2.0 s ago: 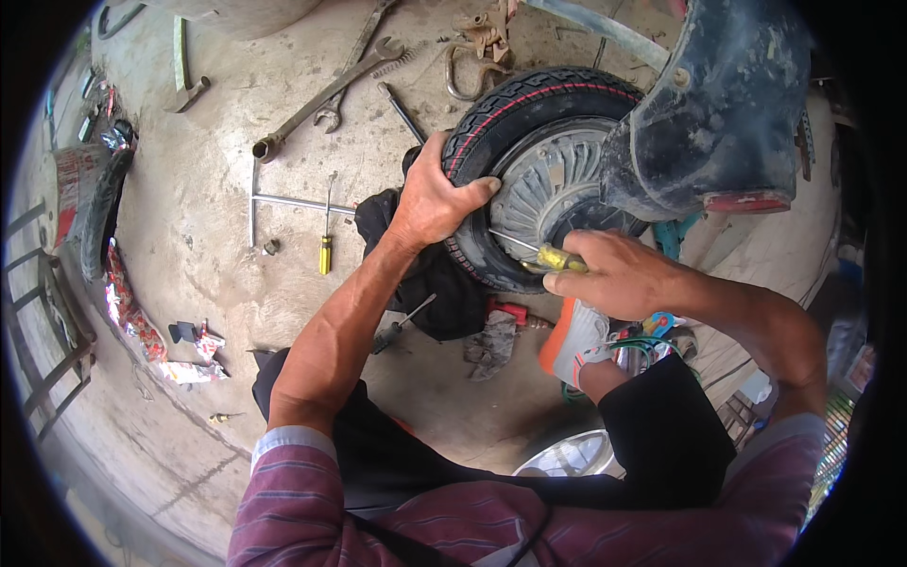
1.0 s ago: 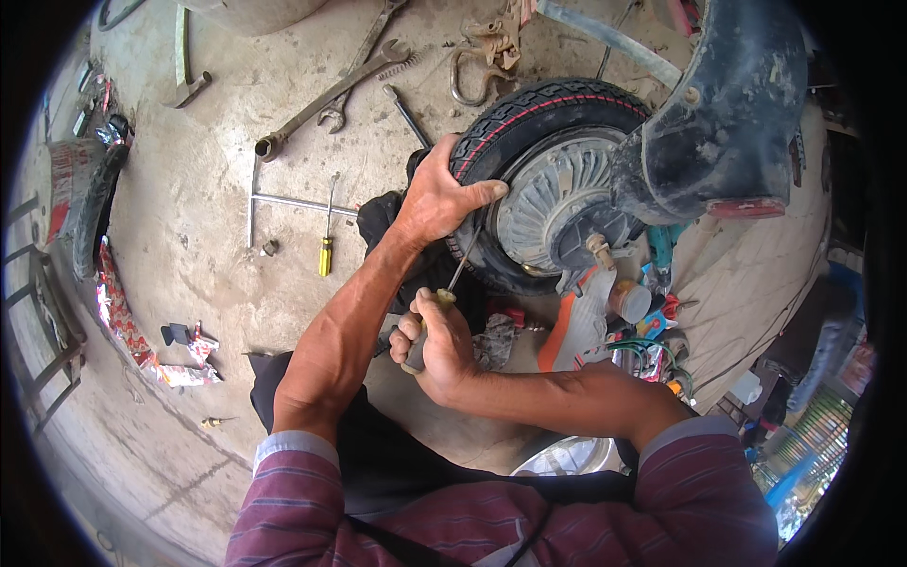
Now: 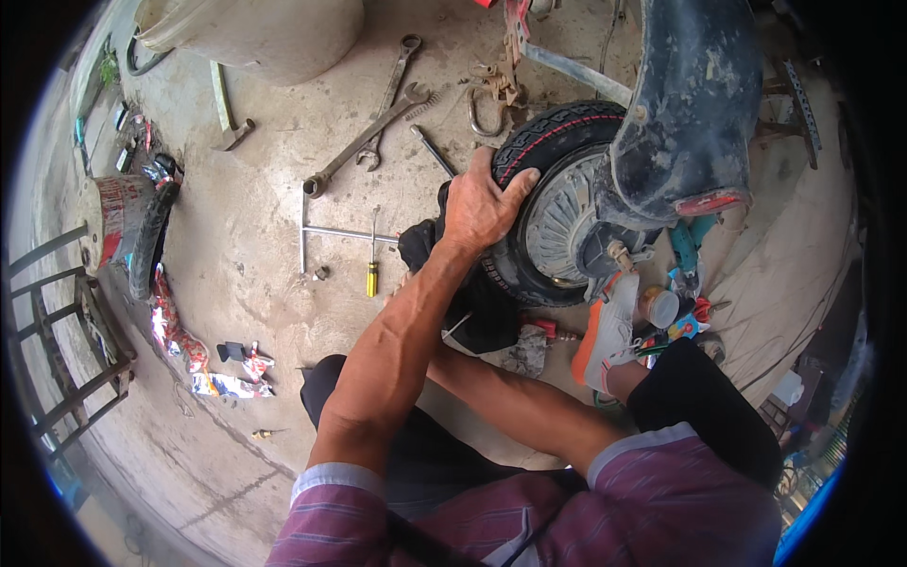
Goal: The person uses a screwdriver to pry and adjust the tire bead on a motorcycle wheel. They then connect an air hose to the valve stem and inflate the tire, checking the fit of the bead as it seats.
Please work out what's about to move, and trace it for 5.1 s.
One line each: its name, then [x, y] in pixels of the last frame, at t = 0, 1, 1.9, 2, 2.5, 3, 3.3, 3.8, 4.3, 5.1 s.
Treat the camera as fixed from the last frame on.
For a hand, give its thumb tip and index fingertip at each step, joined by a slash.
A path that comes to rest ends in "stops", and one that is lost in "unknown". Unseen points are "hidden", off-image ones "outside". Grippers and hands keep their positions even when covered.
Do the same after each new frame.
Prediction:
large yellow-handled screwdriver: [499, 274] [609, 217] [600, 255] [606, 271] [586, 276] [579, 243] [575, 240] [573, 240] [563, 213] [561, 222]
motorcycle wheel with black tire: [574, 208] [569, 208] [565, 207] [568, 209] [567, 206] [558, 204] stops
left hand: [535, 178]/[493, 172] [527, 172]/[491, 162] [520, 168]/[473, 148] [521, 175]/[475, 154] [514, 203]/[470, 186] [512, 203]/[471, 187] [506, 205]/[474, 187] stops
right hand: [405, 307]/[395, 302] [612, 243]/[614, 230] [608, 277]/[609, 251] [620, 287]/[621, 267] [597, 286]/[612, 263] [589, 257]/[600, 234] [584, 258]/[595, 234] [575, 232]/[587, 219] [556, 146]/[565, 158] [556, 165]/[565, 164]

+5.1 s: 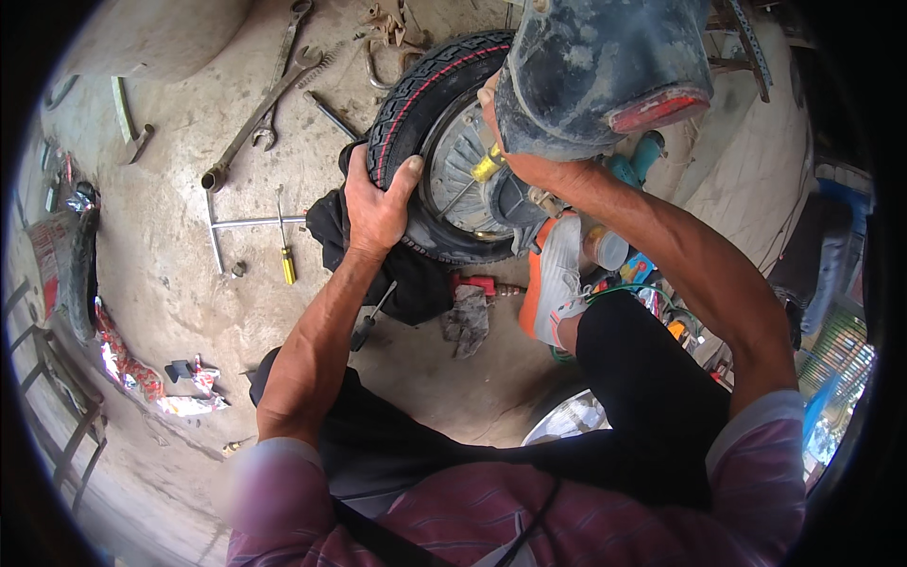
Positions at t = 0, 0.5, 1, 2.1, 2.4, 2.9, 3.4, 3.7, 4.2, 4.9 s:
large yellow-handled screwdriver: [483, 169] [450, 166] [474, 167] [472, 172] [479, 177] [492, 198] [472, 168] [464, 172] [477, 177] [475, 176]
right hand: [472, 104]/[483, 103] [418, 84]/[429, 81] [486, 171]/[486, 119] [483, 176]/[493, 130] [488, 186]/[501, 140] [502, 207]/[515, 164] [492, 172]/[488, 123] [483, 175]/[477, 129] [481, 187]/[491, 142] [490, 179]/[493, 132]

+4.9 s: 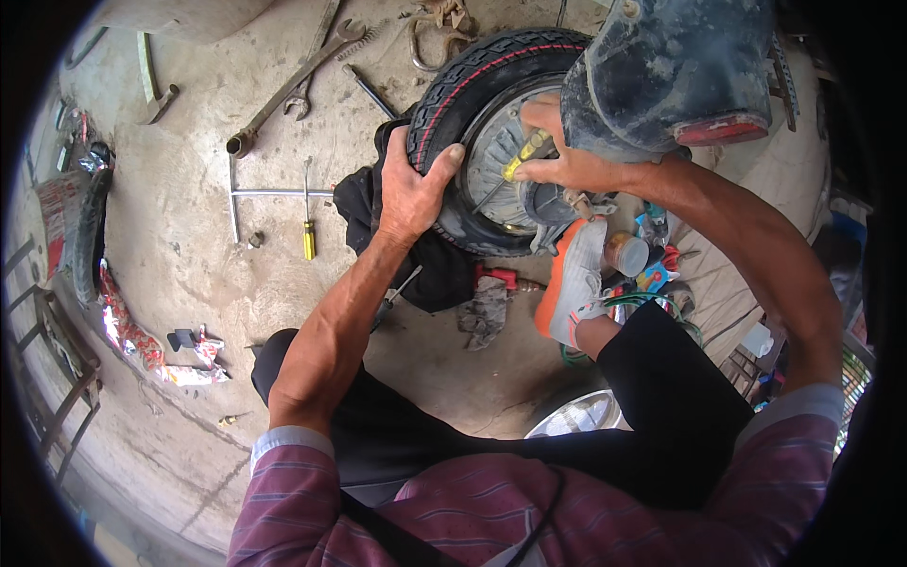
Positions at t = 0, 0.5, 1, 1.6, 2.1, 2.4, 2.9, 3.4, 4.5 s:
large yellow-handled screwdriver: [513, 169] [524, 200] [518, 264] [466, 287] [428, 272] [425, 270] [422, 268] [427, 275] [481, 263]
left hand: [461, 149]/[431, 134] [459, 149]/[428, 130] [465, 151]/[440, 133] [467, 151]/[439, 126] [467, 149]/[442, 122] [471, 157]/[439, 125] [466, 173]/[437, 134] [462, 148]/[436, 139] [463, 212]/[457, 163]
right hand: [528, 173]/[535, 127] [538, 210]/[556, 174] [502, 280]/[513, 299] [438, 290]/[450, 304] [398, 265]/[401, 283] [395, 262]/[396, 280] [391, 259]/[392, 279] [396, 270]/[401, 296] [463, 272]/[481, 275]

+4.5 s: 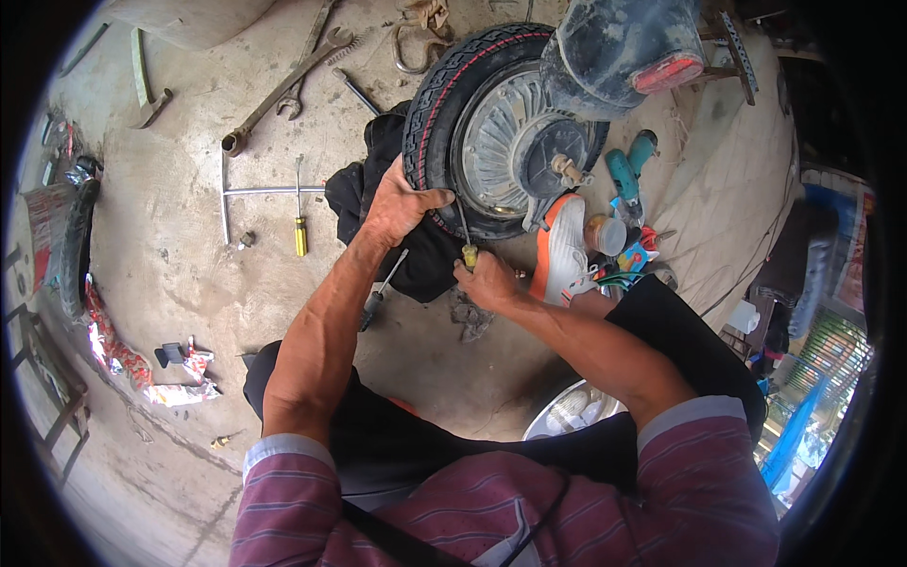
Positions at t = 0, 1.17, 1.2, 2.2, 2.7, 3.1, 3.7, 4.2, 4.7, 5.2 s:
large yellow-handled screwdriver: [469, 255] [528, 270] [528, 270] [548, 287] [649, 243] [560, 271] [509, 256] [512, 259] [502, 249] [534, 298]
left hand: [452, 197]/[443, 153] [461, 190]/[440, 145] [461, 191]/[439, 145] [456, 184]/[444, 140] [460, 181]/[451, 147] [450, 178]/[440, 147] [455, 188]/[441, 157] [457, 181]/[442, 150] [454, 184]/[434, 156] [445, 175]/[430, 149]
right hand: [453, 264]/[470, 267] [526, 280]/[527, 261] [526, 278]/[527, 260] [552, 300]/[548, 268] [652, 270]/[654, 245] [566, 275]/[563, 275] [507, 262]/[515, 279] [513, 264]/[514, 279] [500, 256]/[505, 271] [533, 318]/[537, 291]

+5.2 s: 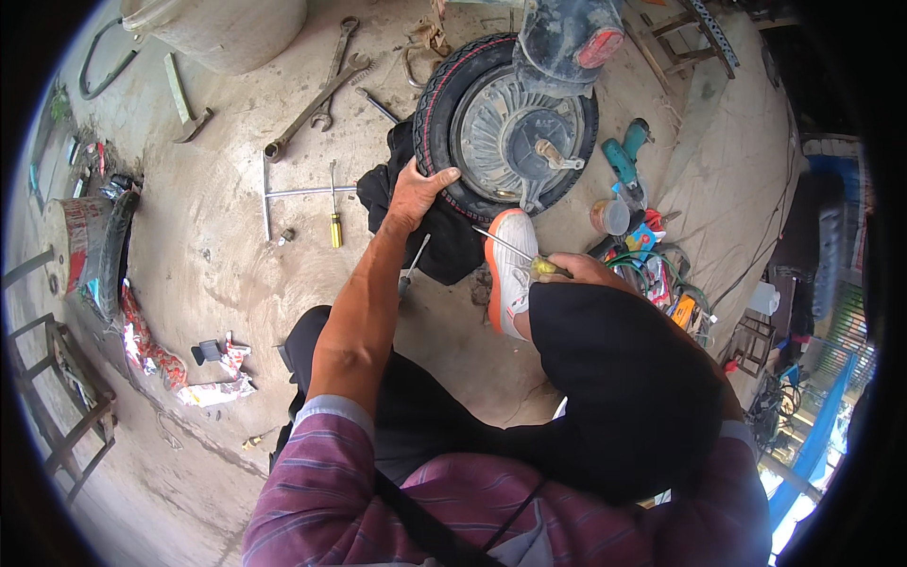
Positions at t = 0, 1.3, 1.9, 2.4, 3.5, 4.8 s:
large yellow-handled screwdriver: [541, 266] [563, 225] [571, 219] [565, 198] stops
motorcycle wheel with black tire: [507, 132] [460, 133] [490, 126] [503, 129] [505, 128] [502, 136]
left hand: [458, 171]/[445, 153] [403, 173]/[387, 170] [431, 165]/[415, 158] [438, 161]/[421, 154] [450, 164]/[428, 153] [463, 168]/[445, 163]
right hand: [543, 284]/[546, 266] [553, 231]/[551, 229] [567, 227]/[575, 222] [507, 213]/[527, 203] [501, 208]/[515, 199] [502, 187]/[500, 207]

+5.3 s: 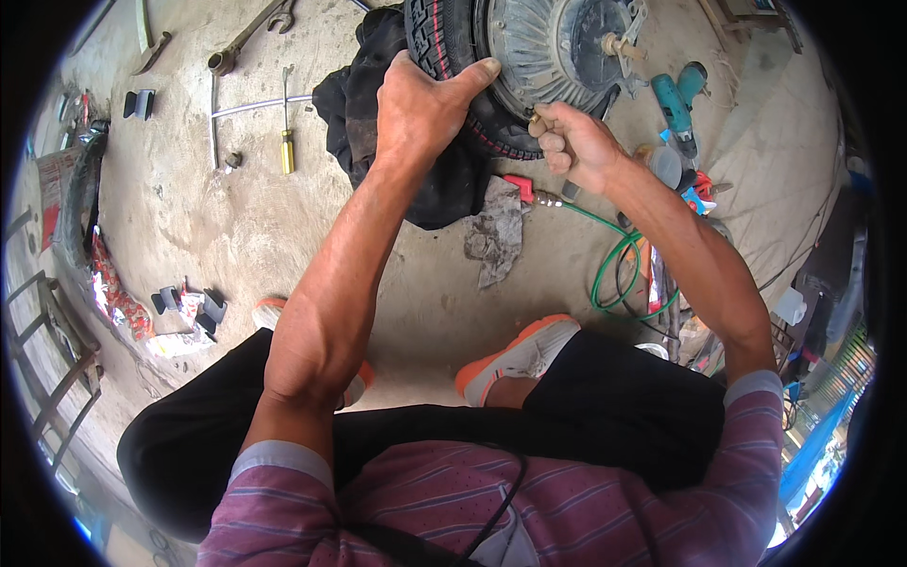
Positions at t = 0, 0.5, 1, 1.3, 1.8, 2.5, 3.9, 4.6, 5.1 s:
motorcycle wheel with black tire: [522, 50] [525, 40] [521, 32] [525, 34] [513, 39] [516, 37] [513, 23] stops
black cloth: [418, 167] [418, 167] [418, 167] [410, 147] [311, 126] [71, 232] [158, 145] stops
left hand: [498, 68]/[437, 84] [467, 61]/[424, 60] [447, 132]/[403, 66] [411, 169]/[411, 120] [194, 176]/[192, 143] unknown
right hand: [537, 103]/[537, 126] [518, 105]/[518, 131] [508, 113]/[515, 143] [512, 113]/[518, 142] [510, 117]/[515, 146] [512, 124]/[519, 150] [545, 227]/[536, 237] [545, 225]/[538, 231] [566, 214]/[558, 220]

